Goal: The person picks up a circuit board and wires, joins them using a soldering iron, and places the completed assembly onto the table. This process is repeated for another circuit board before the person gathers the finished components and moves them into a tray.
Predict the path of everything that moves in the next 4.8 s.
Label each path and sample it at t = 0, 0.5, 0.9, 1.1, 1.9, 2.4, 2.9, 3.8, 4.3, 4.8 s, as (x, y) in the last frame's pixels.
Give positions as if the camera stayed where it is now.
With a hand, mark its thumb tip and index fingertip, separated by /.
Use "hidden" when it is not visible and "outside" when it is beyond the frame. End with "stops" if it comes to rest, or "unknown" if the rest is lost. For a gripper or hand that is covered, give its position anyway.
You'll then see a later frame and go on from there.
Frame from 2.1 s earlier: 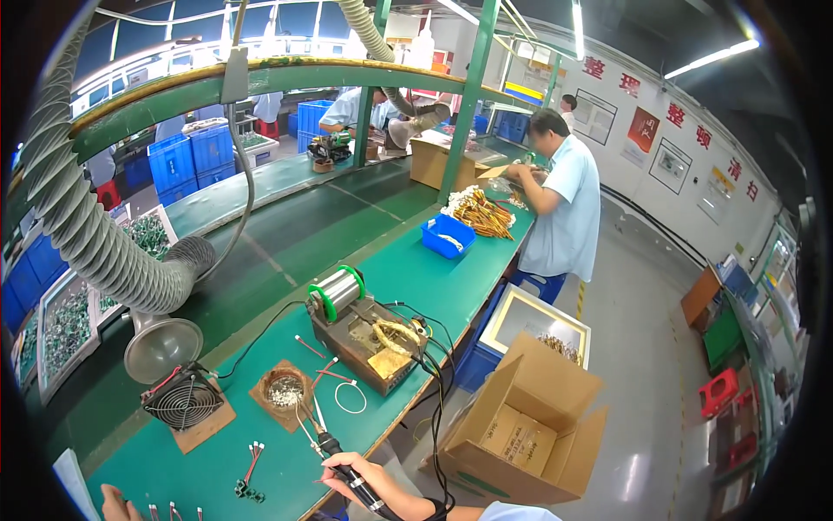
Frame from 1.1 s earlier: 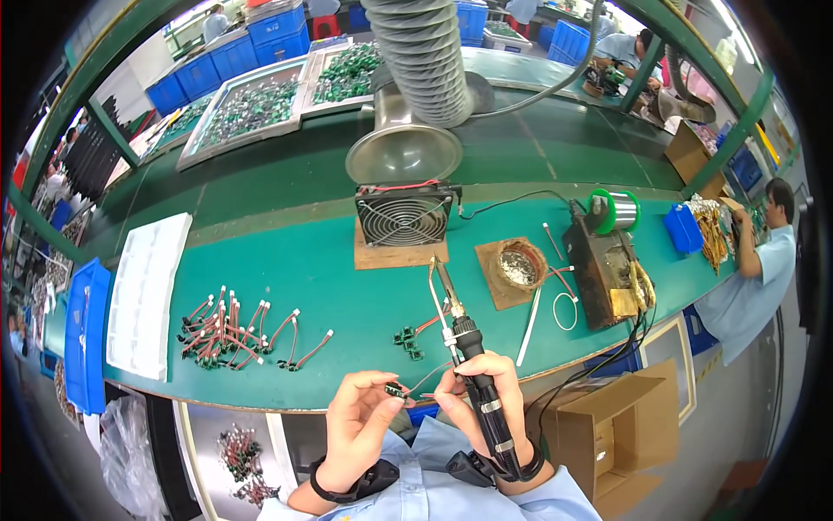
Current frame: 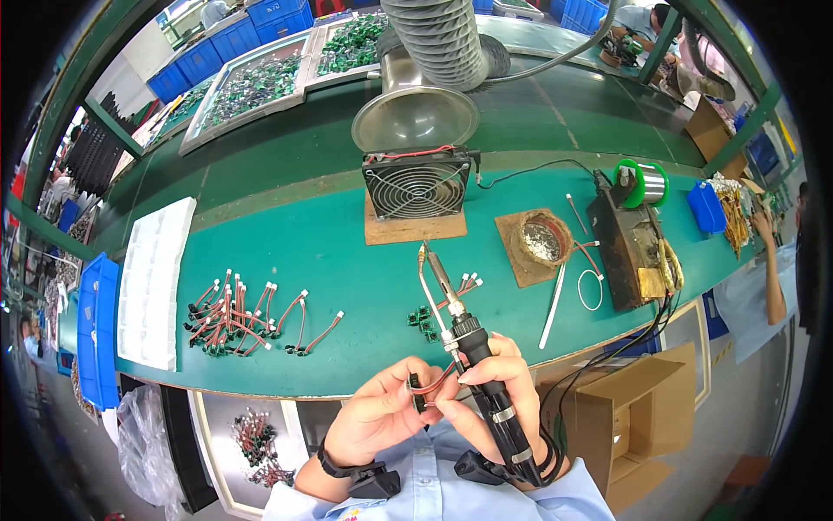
black soldering iron: (474, 352) (459, 366) (454, 366) (455, 366) (455, 362) (455, 361) (456, 361) (458, 360) stops
right hand: (436, 404)/(465, 375) (420, 420)/(441, 396) (421, 419)/(437, 395) (422, 420)/(437, 396) (422, 417)/(445, 388) (423, 418)/(446, 389) (423, 417)/(446, 387) (428, 417)/(443, 388) stops

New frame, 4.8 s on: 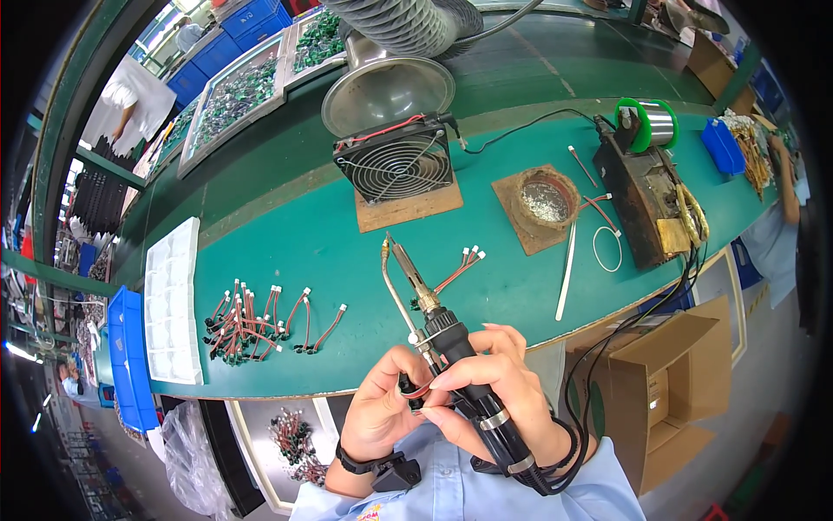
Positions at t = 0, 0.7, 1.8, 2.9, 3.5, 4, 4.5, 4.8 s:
black soldering iron: (454, 348) (457, 347) (467, 342) (510, 406) stops
small green circuit board with wire: (410, 392) (410, 392) (419, 385) (393, 337) (396, 343) stops
red-black wire with white plug: hidden hidden (438, 394) (431, 313) (432, 317) (434, 320) (430, 316) (428, 314)
left hand: (394, 388)/(412, 380) (396, 389)/(413, 380) (409, 388)/(415, 375) (392, 344)/(389, 336) unknown
right hand: (431, 409)/(436, 383) (433, 409)/(439, 384) (447, 397)/(448, 372) (496, 442)/(509, 412) (494, 440)/(508, 411) (498, 444)/(512, 414) (496, 446)/(513, 414) (498, 454)/(515, 414)

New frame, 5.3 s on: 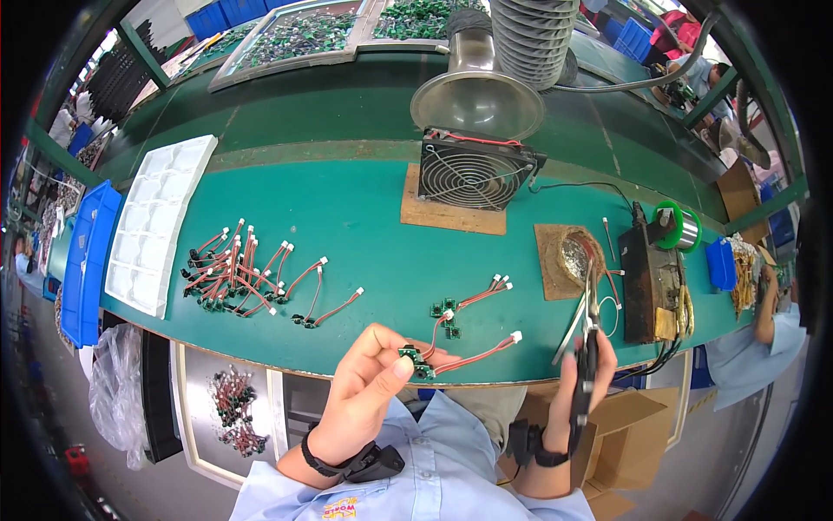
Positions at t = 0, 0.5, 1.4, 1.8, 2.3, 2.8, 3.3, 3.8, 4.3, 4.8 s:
black soldering iron: (587, 349) (546, 339) (527, 337) (509, 357) (512, 368) (513, 365) (519, 365) (525, 363) (550, 357) (521, 376)
small green circuit board with wire: (416, 363) (313, 327) (326, 339) stops
red-black wire with white plug: (479, 356) (350, 313) (354, 324) stops
red-black wire with white plug: hidden hidden hidden (468, 383) (468, 389) (466, 398) (470, 401) (474, 400) (472, 397) (474, 406)
left hand: (410, 360)/(413, 353) (308, 323)/(304, 320) (442, 377)/(449, 347) (455, 389)/(456, 375) (456, 407)/(452, 397) (452, 408)/(456, 398) (459, 411)/(460, 402) (467, 410)/(466, 395) (451, 392)/(450, 386) (457, 402)/(452, 398)
right hand: (567, 357)/(595, 333) (516, 354)/(529, 334) (505, 351)/(510, 343) (481, 389)/(495, 372) (475, 401)/(485, 391) (468, 404)/(492, 387) (472, 408)/(505, 383) (470, 410)/(509, 381) (499, 385)/(535, 365) (470, 416)/(502, 395)

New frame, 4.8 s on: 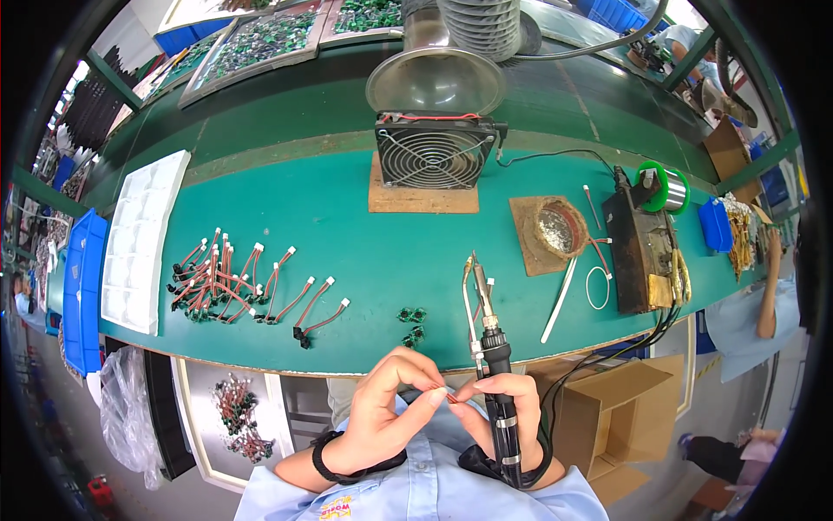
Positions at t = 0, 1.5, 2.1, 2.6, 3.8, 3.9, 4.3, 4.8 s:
black soldering iron: (497, 359) (504, 351) (491, 338) (464, 358) (490, 358) (520, 347) (515, 340) (485, 338)
small green circuit board: (414, 336) (414, 336) (414, 336) (414, 336) (414, 336) (414, 336) (409, 344) (427, 398)
red-black wire with white plug: (450, 396) (585, 266) stops
red-black wire with white plug: (489, 292) (459, 388) (439, 384) (434, 384) (456, 397) (455, 397) (451, 397) (444, 397)
left hand: (431, 393)/(424, 389) (424, 375)/(435, 361) (447, 405)/(447, 400) (419, 396)/(420, 385) (429, 394)/(431, 387) (411, 374)/(411, 365) (405, 350)/(401, 337) (418, 393)/(421, 379)
right hand: (450, 406)/(478, 381) (461, 403)/(493, 370) (439, 390)/(480, 357) (442, 401)/(444, 381) (459, 402)/(478, 381) (470, 391)/(498, 374) (472, 374)/(502, 357) (444, 399)/(478, 367)

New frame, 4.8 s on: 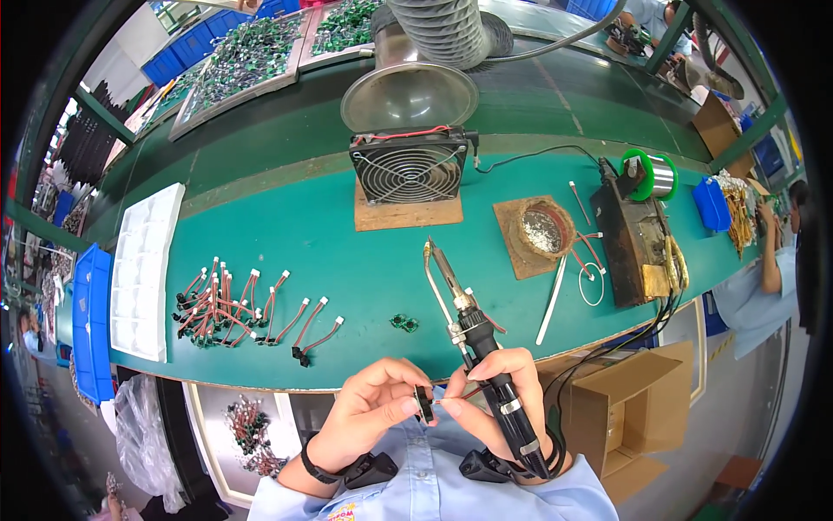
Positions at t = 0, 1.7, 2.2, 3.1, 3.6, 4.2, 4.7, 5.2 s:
black soldering iron: (482, 344) (448, 357) (449, 357) (451, 357) (459, 354) (492, 349) (508, 383) (482, 420)
small green circuit board: (423, 404) (411, 413) (414, 412) (418, 409) (420, 407) (420, 403) (394, 365) (391, 360)
red-black wire with white plug: (440, 402) hidden hidden hidden (436, 410) (438, 399) (430, 341) (428, 334)
left hand: (417, 400)/(421, 386) (396, 411)/(407, 397) (401, 410)/(411, 397) unknown
right hand: (445, 404)/(474, 372) (418, 417)/(439, 389) (425, 418)/(441, 394) (430, 418)/(442, 393) (431, 415)/(447, 389) (454, 403)/(474, 374) (480, 441)/(520, 387) (471, 456)/(484, 428)

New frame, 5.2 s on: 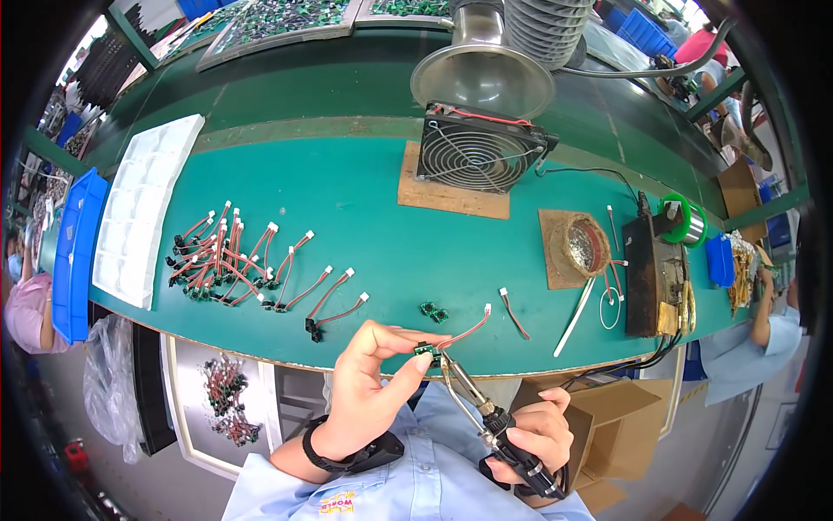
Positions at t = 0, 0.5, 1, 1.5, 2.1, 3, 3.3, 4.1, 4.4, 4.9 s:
black soldering iron: (497, 425) (499, 425) (500, 427) (500, 429) (585, 345) (544, 352) (558, 351) (552, 345) (530, 344) (535, 344)
small green circuit board: (428, 354) (433, 356) (434, 358) (434, 360) (431, 369) (463, 391) (472, 413) (438, 381) (448, 379) (433, 344)
red-black wire with white plug: (469, 331) (472, 331) (474, 332) (474, 331) (483, 352) (485, 361) (483, 360) (478, 356) (481, 372) (454, 344)
red-black wire with white plug: (513, 314) (513, 314) (513, 314) (513, 314) (513, 314) (487, 370) (477, 390) (456, 379) (460, 381) (453, 378)
left hand: (426, 357)/(410, 350) (432, 362)/(416, 354) (433, 364)/(417, 358) (436, 367)/(418, 360) (422, 366)/(406, 360) (456, 396)/(459, 386) (464, 422)/(468, 409) (434, 389)/(428, 370) (444, 383)/(438, 361) (427, 351)/(428, 333)
right hand: (477, 458)/(501, 433) (480, 459)/(505, 431) (480, 461)/(506, 431) (483, 469)/(508, 434) (569, 339)/(595, 318) (513, 374)/(530, 362) (497, 399)/(542, 375) (493, 390)/(536, 365) (482, 393)/(517, 364) (489, 376)/(521, 364)

